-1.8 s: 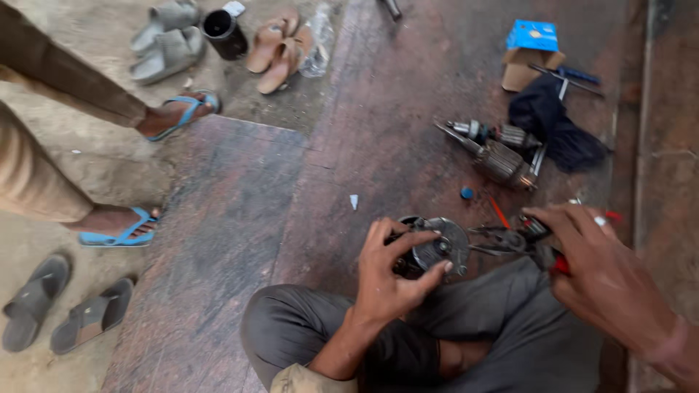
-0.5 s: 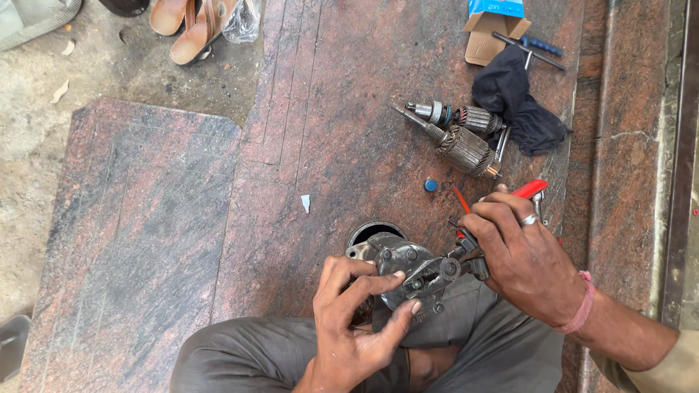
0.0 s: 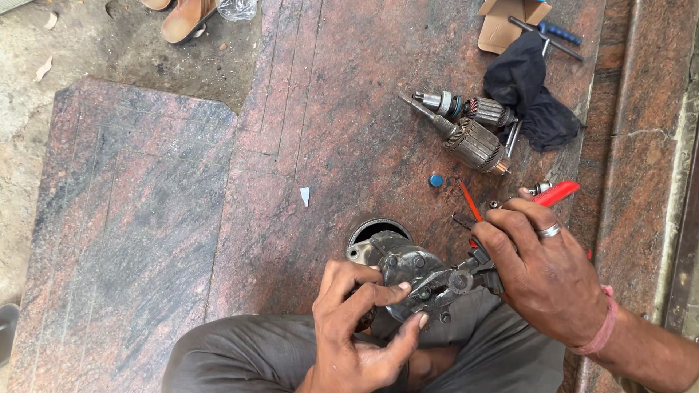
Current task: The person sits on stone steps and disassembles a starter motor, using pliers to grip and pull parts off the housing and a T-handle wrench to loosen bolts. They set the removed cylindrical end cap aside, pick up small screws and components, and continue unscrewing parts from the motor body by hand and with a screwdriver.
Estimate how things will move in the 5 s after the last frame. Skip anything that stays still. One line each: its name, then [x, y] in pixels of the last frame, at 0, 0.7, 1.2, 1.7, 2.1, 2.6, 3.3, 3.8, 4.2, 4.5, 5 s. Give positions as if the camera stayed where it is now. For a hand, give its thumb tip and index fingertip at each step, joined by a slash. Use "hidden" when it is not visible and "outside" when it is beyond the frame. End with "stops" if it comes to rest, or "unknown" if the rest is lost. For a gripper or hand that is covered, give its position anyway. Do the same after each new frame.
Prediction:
starter motor: [408, 279] [403, 288] [399, 282] [404, 286] [406, 287] [402, 288] [432, 337] [446, 334] [431, 318] [429, 320] [425, 316]
red-handled pliers: [489, 257] [475, 266] [472, 250] [474, 253] [476, 253] [507, 226] [547, 266] [536, 286] [523, 286] [523, 294] [514, 296]
left hand: [417, 324]/[399, 293] [413, 332]/[395, 305] [415, 329]/[395, 303] [419, 327]/[399, 303] [421, 330]/[403, 312] [428, 316]/[402, 291] [447, 387]/[396, 319] [406, 369]/[442, 287] [388, 348]/[439, 272] [388, 353]/[434, 255] [408, 267]/[391, 247]
right hand: [501, 264]/[479, 223] [488, 259]/[461, 234] [491, 247]/[460, 223] [482, 247]/[462, 226] [476, 241]/[464, 223] [504, 235]/[490, 191] [569, 290]/[547, 245] [564, 289]/[523, 252] [556, 300]/[516, 242] [546, 301]/[521, 250] [490, 341]/[483, 285]

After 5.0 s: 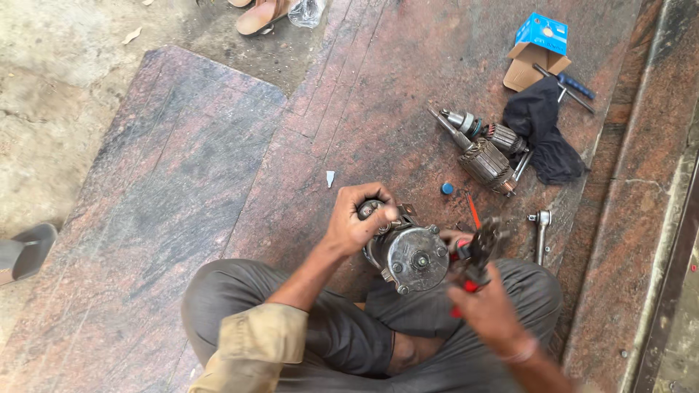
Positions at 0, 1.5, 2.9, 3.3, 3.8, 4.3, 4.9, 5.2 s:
starter motor: [406, 252] [395, 251] [398, 221] [403, 229] [403, 226] [407, 233] stops
red-handled pliers: [473, 262] [434, 248] [464, 227] [467, 218] [467, 221] [473, 230] [479, 237] [477, 239]
left hand: [401, 215]/[391, 207] [385, 186]/[385, 203] [373, 163]/[376, 182] [386, 167]/[387, 183] [384, 165]/[386, 182] [382, 175]/[383, 193] [378, 178]/[383, 195] [375, 181]/[381, 197]
right hand: [450, 293]/[452, 252] [410, 272]/[418, 236] [480, 243]/[450, 204] [484, 234]/[448, 201] [480, 223]/[452, 201] [477, 232]/[459, 211] [485, 250]/[464, 218] [488, 254]/[464, 219]

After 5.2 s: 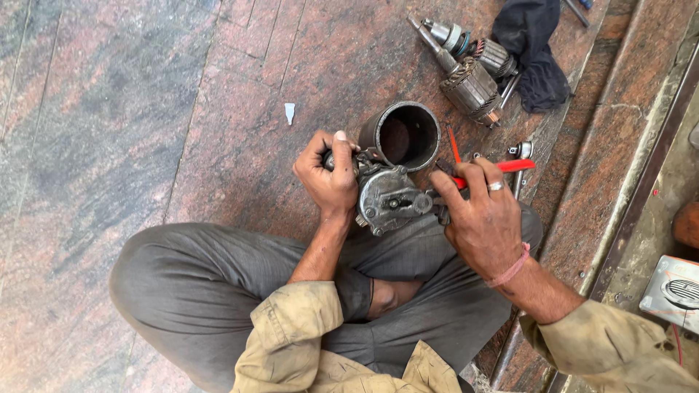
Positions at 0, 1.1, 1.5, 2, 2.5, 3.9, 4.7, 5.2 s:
starter motor: [382, 193] [375, 197] [372, 198] [372, 195] stops
red-handled pliers: [450, 194] [441, 206] [438, 208] [437, 204] [436, 205] [435, 185] [437, 191] [437, 192]
left hand: [339, 134]/[347, 152] [326, 140]/[337, 159] [321, 141]/[332, 160] [321, 138]/[333, 158] [319, 140]/[331, 158] [319, 135]/[331, 153] stops
right hand: [460, 208]/[438, 173] [456, 204]/[447, 174] [454, 206]/[436, 173] [449, 214]/[425, 181] [447, 218]/[425, 185] [443, 190]/[415, 170] stops

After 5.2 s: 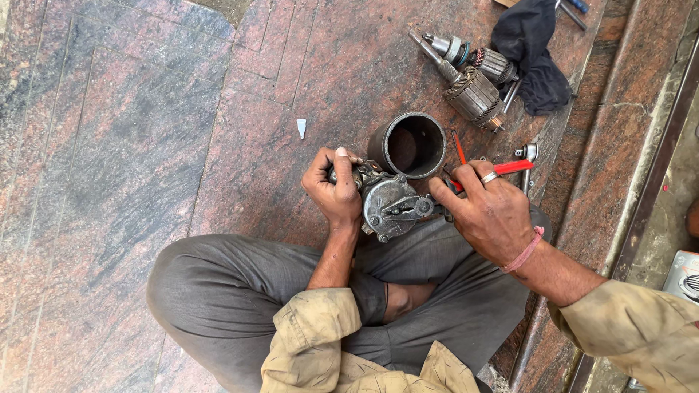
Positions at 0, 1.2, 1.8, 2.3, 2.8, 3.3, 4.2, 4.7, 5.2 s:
starter motor: [384, 201] [385, 200] [384, 195] [382, 189] [370, 178] [365, 179] stops
red-handled pliers: [449, 196] [449, 194] [447, 190] [447, 187] [437, 183] stops
left hand: [341, 150]/[350, 164] [342, 149]/[352, 163] [341, 145]/[352, 155] [334, 146]/[349, 154] [314, 152]/[341, 151] [316, 153]/[339, 152] [321, 154]/[341, 155] stops
right hand: [457, 199]/[431, 176] [458, 194]/[434, 175] [459, 192]/[431, 173] [456, 189]/[433, 169] [441, 187]/[422, 167] [440, 190]/[416, 168] stops

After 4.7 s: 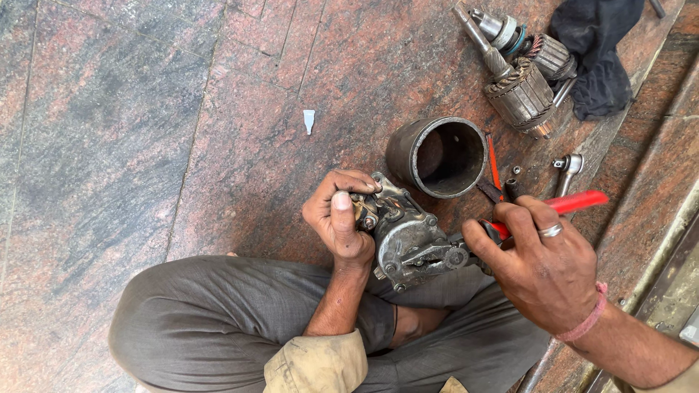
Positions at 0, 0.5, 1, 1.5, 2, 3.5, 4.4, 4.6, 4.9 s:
starter motor: [401, 238] [401, 238] [403, 240] [404, 241] [415, 242] [406, 244] [409, 246] [410, 241] [422, 261]
red-handled pliers: [486, 242] [487, 243] [485, 247] [490, 243] [499, 248] [496, 254] [503, 247] [511, 247] [603, 285]
left hand: [342, 197]/[366, 190] [343, 192]/[364, 190] [347, 195]/[367, 193] [347, 193]/[367, 195] [351, 194]/[370, 198] [341, 191]/[364, 200] [350, 187]/[369, 201] [354, 180]/[375, 195] [386, 184]/[397, 207]
right hand: [494, 241]/[469, 220] [497, 248]/[466, 224] [490, 241]/[471, 222] [499, 240]/[471, 224] [498, 240]/[478, 224] [498, 250]/[479, 228] [504, 250]/[480, 228] [505, 250]/[481, 224] [568, 304]/[588, 263]

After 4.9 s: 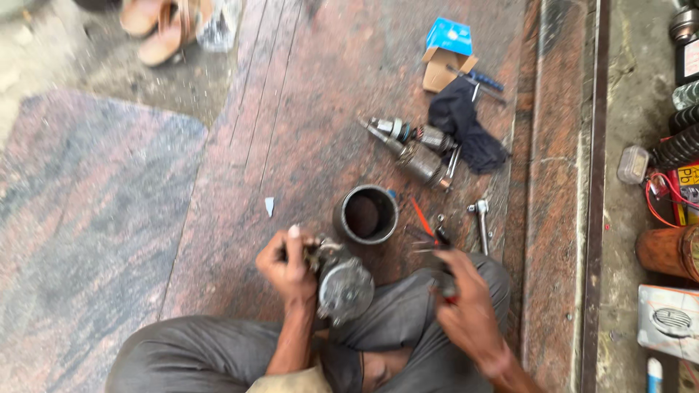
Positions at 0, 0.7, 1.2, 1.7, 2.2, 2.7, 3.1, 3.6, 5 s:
starter motor: [340, 284] [435, 254] [399, 232] [399, 238] [395, 241] stops
red-handled pliers: [442, 267] [551, 278] [515, 224] [523, 214] [517, 234] stops
steel T-handle wrench: [464, 127] [464, 127] [464, 127] [464, 127] [465, 153] [486, 160] [418, 272] [339, 357] [383, 187]
left hand: [293, 228]/[307, 244] [424, 189]/[424, 215] [364, 193]/[384, 200] [364, 223]/[375, 215] [387, 241]/[373, 218] [382, 244]/[366, 210] [511, 311]/[483, 245] [511, 312]/[507, 301] [556, 342]/[528, 323]
right hand: [440, 292]/[434, 256] [542, 295]/[545, 267] [511, 230]/[525, 211] [508, 221]/[526, 201] [494, 137]/[502, 134] [521, 131]/[524, 130] [472, 299]/[466, 295] [411, 384]/[387, 348] [544, 276]/[531, 253]

